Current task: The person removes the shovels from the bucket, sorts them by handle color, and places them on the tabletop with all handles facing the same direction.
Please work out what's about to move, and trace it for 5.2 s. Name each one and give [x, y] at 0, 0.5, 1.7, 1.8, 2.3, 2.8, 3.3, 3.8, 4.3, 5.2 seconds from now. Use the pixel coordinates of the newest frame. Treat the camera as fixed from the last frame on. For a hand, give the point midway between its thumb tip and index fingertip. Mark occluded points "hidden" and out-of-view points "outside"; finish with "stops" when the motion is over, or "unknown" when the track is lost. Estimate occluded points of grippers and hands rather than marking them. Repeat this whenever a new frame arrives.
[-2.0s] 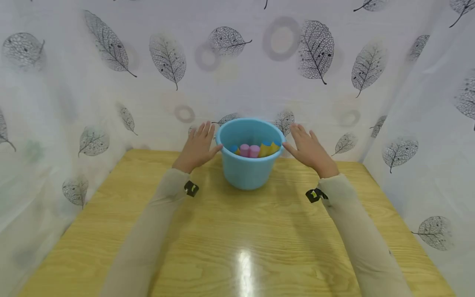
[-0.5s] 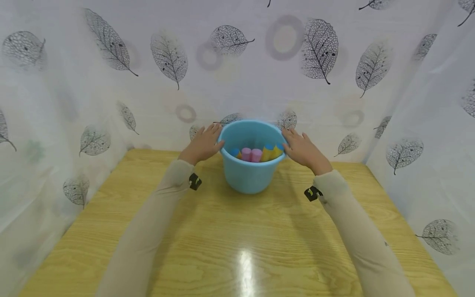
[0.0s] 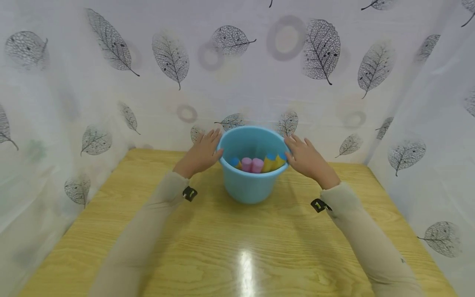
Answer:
light blue plastic bucket: [252, 165] [251, 172] [248, 179] stops
left hand: [222, 141] [219, 148] stops
right hand: [285, 145] [285, 153] [285, 161] [284, 161] [284, 161] [283, 162] [277, 155] [252, 164] [253, 168] [273, 187]

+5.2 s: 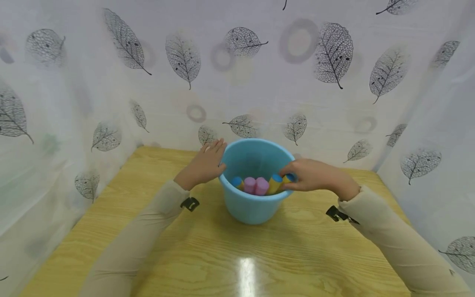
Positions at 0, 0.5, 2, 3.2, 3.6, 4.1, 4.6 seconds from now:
green shovel with yellow handle: [284, 185] [282, 186] [282, 172] [271, 160] [271, 160] [271, 160] [275, 156]
right hand: [281, 189] [282, 182] [283, 166] [285, 150] [287, 152] [289, 155] [294, 156]

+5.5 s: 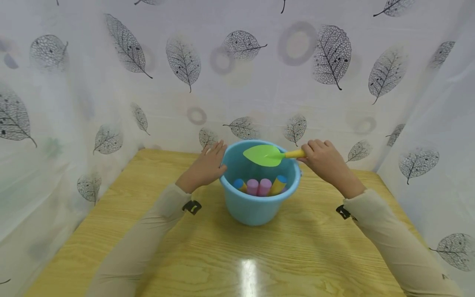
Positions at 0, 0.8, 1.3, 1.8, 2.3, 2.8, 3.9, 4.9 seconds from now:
green shovel with yellow handle: [284, 155] [304, 151] [322, 151] [330, 158] [330, 169] [333, 176] [336, 185] [338, 188]
right hand: [301, 155] [322, 155] [340, 156] [348, 163] [346, 172] [349, 180] [350, 188] [352, 190]

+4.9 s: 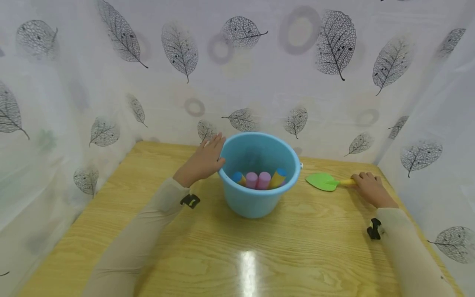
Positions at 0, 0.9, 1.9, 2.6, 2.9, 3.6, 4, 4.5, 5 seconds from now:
green shovel with yellow handle: [338, 182] [339, 183] [338, 183] [350, 184] stops
right hand: [353, 184] [350, 187] [350, 184] [339, 170] [327, 162] [292, 159] [275, 175] [269, 184] [272, 186]

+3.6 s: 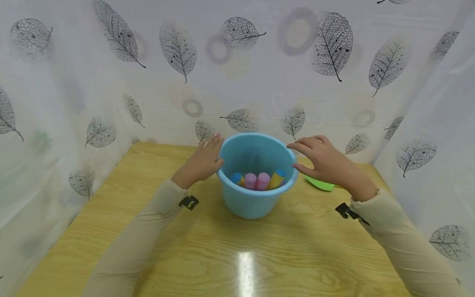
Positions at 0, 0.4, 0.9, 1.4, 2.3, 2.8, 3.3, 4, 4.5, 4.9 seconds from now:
green shovel with yellow handle: [275, 181] [275, 181] [275, 181] [275, 180] [276, 178] [275, 180] [277, 179] [287, 173] [283, 164] [279, 168]
right hand: [291, 159] [274, 176] [268, 184] [271, 186] [274, 182] [275, 178] [281, 169] [298, 157] [297, 153] [294, 156]

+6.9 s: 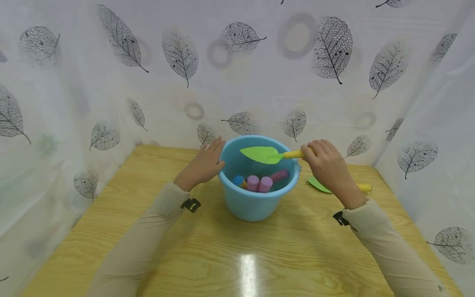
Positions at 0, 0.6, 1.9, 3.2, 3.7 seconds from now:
green shovel with yellow handle: [283, 155] [295, 153] [337, 156] [349, 177] [347, 185]
right hand: [304, 152] [317, 153] [355, 157] [364, 180] [363, 186]

